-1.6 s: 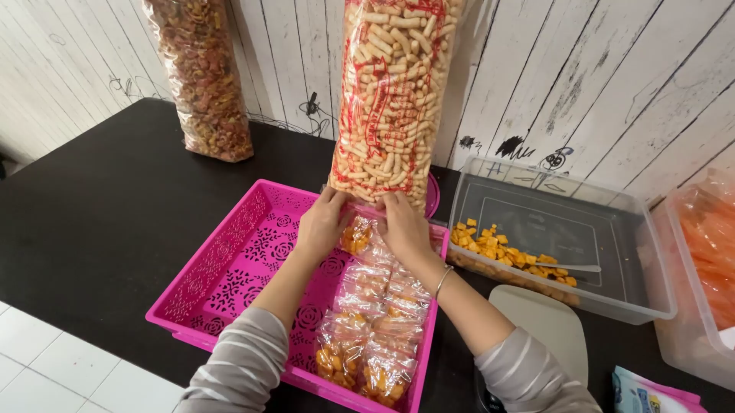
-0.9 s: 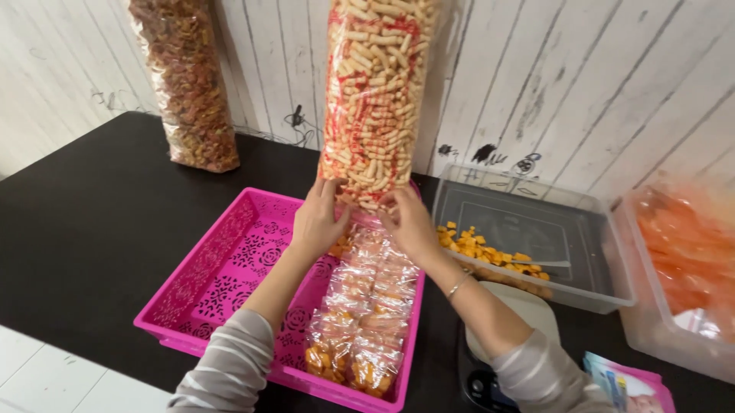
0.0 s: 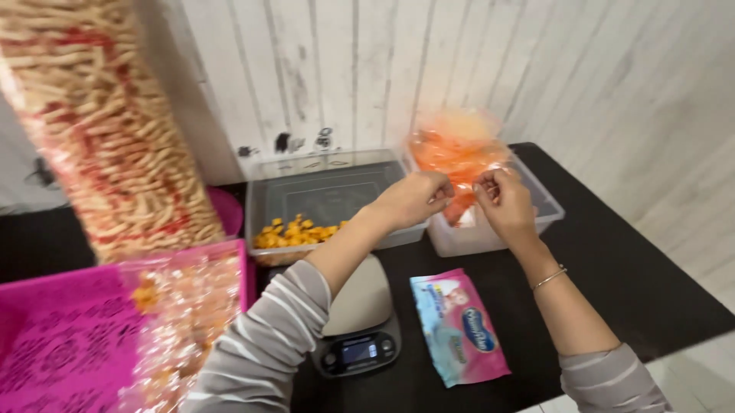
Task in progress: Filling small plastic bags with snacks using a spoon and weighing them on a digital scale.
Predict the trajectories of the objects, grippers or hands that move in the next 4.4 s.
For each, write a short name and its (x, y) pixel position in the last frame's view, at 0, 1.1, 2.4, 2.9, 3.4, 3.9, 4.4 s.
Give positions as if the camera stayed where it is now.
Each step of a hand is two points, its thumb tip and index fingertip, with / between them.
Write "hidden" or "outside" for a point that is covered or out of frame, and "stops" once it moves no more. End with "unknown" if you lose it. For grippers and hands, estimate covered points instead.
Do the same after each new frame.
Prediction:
small clear zip bag for orange snacks: hidden hidden (508, 192) (502, 192) (502, 190) (497, 175) (415, 159)
left hand: (448, 202)/(449, 195) (483, 225)/(485, 219) (504, 218)/(505, 192) (492, 190)/(486, 189) (496, 204)/(491, 185) (485, 164)/(482, 156) (395, 152)/(394, 148)
right hand: (474, 186)/(479, 181) (505, 223)/(506, 206) (515, 187)/(512, 178) (496, 200)/(498, 175) (504, 181)/(504, 173) (515, 164)/(516, 160) (433, 159)/(436, 152)

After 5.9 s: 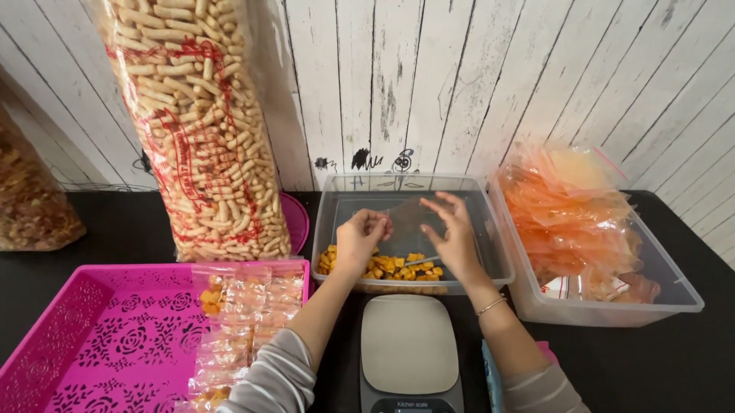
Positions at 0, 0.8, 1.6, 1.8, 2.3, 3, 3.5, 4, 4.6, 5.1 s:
small clear zip bag for orange snacks: (404, 218) (397, 234) (402, 235) (408, 236) (406, 246) (390, 229) (382, 222) (380, 219) (391, 231) (375, 224)
metal spoon: (418, 262) (418, 262) (418, 262) (418, 262) (420, 263) (422, 265) (423, 247) (448, 218) (428, 220) (426, 209)
left hand: (384, 222)/(385, 221) (399, 232)/(391, 234) (397, 240)/(395, 225) (395, 240)/(399, 233) (415, 266)/(413, 227) (401, 241)/(392, 214) (397, 234)/(383, 208) (395, 231)/(377, 205) (404, 250)/(395, 216) (393, 225)/(381, 215)
right hand: (422, 227)/(423, 200) (404, 236)/(403, 223) (413, 241)/(413, 234) (420, 230)/(421, 234) (411, 245)/(412, 245) (442, 266)/(439, 260) (439, 226)/(426, 237) (494, 203)/(475, 207) (462, 200)/(443, 209) (474, 214)/(462, 217)

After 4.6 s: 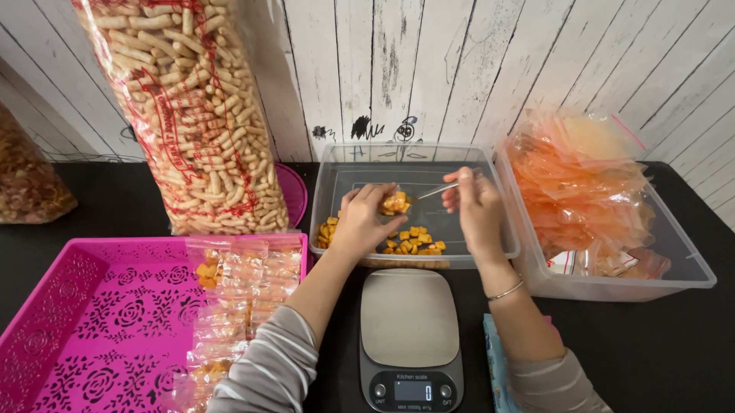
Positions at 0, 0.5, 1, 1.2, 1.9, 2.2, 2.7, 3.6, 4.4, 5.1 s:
small clear zip bag for orange snacks: (390, 204) (373, 196) (372, 195) (371, 193) (373, 194) (375, 194) (380, 193) (374, 192) (390, 215) (399, 211)
metal spoon: (430, 193) (425, 181) (425, 195) (410, 207) (426, 204) (448, 174) (428, 179) (430, 201) hidden hidden
left hand: (404, 223)/(395, 188) (392, 197)/(380, 187) (384, 190)/(374, 176) (383, 189)/(369, 171) (391, 194)/(369, 168) (393, 199)/(373, 176) (395, 205)/(375, 179) (388, 193)/(373, 168) (404, 210)/(373, 199) (399, 205)/(386, 197)
right hand: (467, 172)/(446, 180) (480, 186)/(467, 189) (454, 187)/(443, 187) (439, 195)/(425, 197) (462, 194)/(447, 194) (493, 175)/(477, 171) (466, 171)/(451, 173) (472, 184)/(460, 187) (382, 236)/(386, 209) (398, 222)/(400, 206)

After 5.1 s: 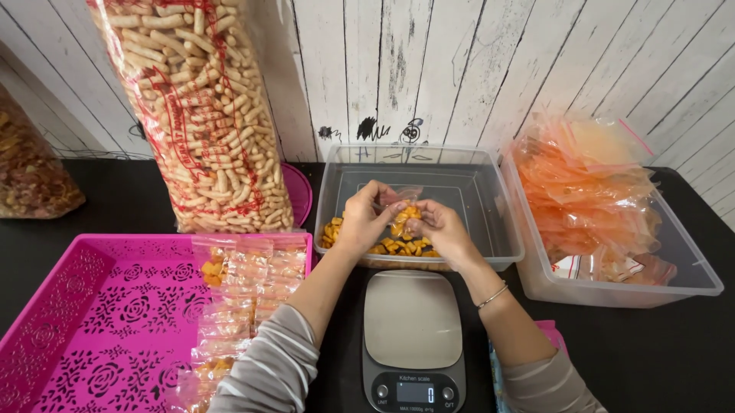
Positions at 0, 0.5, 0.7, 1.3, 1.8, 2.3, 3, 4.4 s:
small clear zip bag for orange snacks: (405, 212) (409, 226) (410, 223) (415, 267) (415, 306) (409, 313) (409, 313) (410, 321)
left hand: (406, 206)/(393, 198) (410, 216)/(398, 200) (406, 215)/(401, 200) (402, 250)/(400, 235) (396, 286)/(398, 276) (384, 277)/(386, 262) (377, 268)/(378, 262) (407, 298)/(403, 285)
right hand: (404, 223)/(407, 207) (414, 209)/(413, 205) (418, 206)/(418, 201) (422, 253)/(425, 249) (422, 290)/(429, 286) (469, 275)/(471, 274) (485, 272)/(480, 273) (413, 297)/(414, 285)

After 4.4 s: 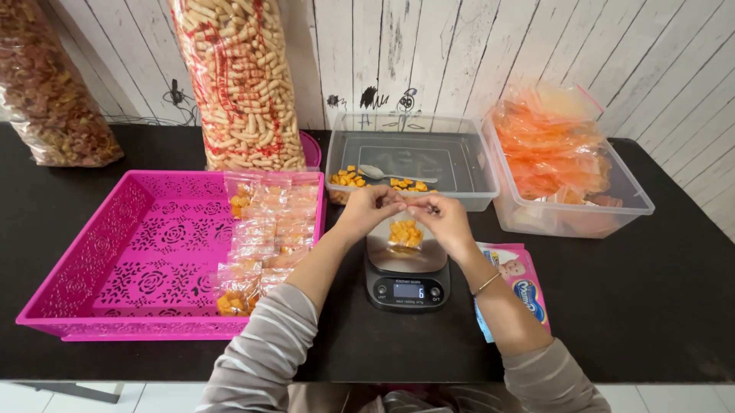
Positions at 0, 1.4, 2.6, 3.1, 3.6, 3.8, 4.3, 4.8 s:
small clear zip bag for orange snacks: (405, 227) (233, 187) (241, 201) (243, 196) (250, 191) (254, 198) stops
left hand: (403, 210)/(400, 203) (212, 161)/(211, 162) (237, 189)/(232, 186) (235, 190)/(220, 174) (240, 162)/(236, 160) (284, 127)/(285, 131) (477, 141)/(478, 139) (553, 185)/(552, 181)
right hand: (408, 209)/(409, 201) (246, 171)/(243, 162) (246, 196)/(250, 194) (253, 193)/(257, 187) (266, 171)/(269, 163) (314, 136)/(323, 143) (522, 134)/(523, 143) (580, 196)/(574, 186)

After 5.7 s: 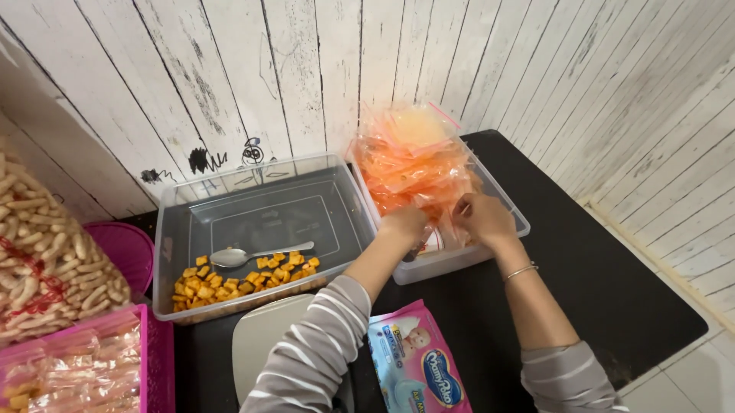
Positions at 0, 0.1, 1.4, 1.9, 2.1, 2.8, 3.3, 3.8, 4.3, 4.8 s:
empty clear zip bag: hidden hidden (453, 201) (454, 202) (453, 199) (461, 204) (454, 205) (462, 192) (468, 162) (439, 122)
left hand: (425, 240)/(415, 233) (422, 240)/(414, 232) (434, 225)/(432, 208) (424, 217)/(433, 211) (428, 219)/(434, 212) (439, 219)/(443, 191) (438, 199)/(437, 194) (440, 215)/(433, 185) (440, 197)/(424, 174) (424, 200)/(422, 186)
right hand: (453, 219)/(456, 214) (464, 212)/(467, 203) (473, 199)/(460, 200) (459, 228)/(469, 200) (461, 206)/(464, 200) (470, 194)/(469, 186) (469, 207)/(460, 184) (464, 180)/(459, 190) (487, 148)/(491, 141) (431, 126)/(459, 104)

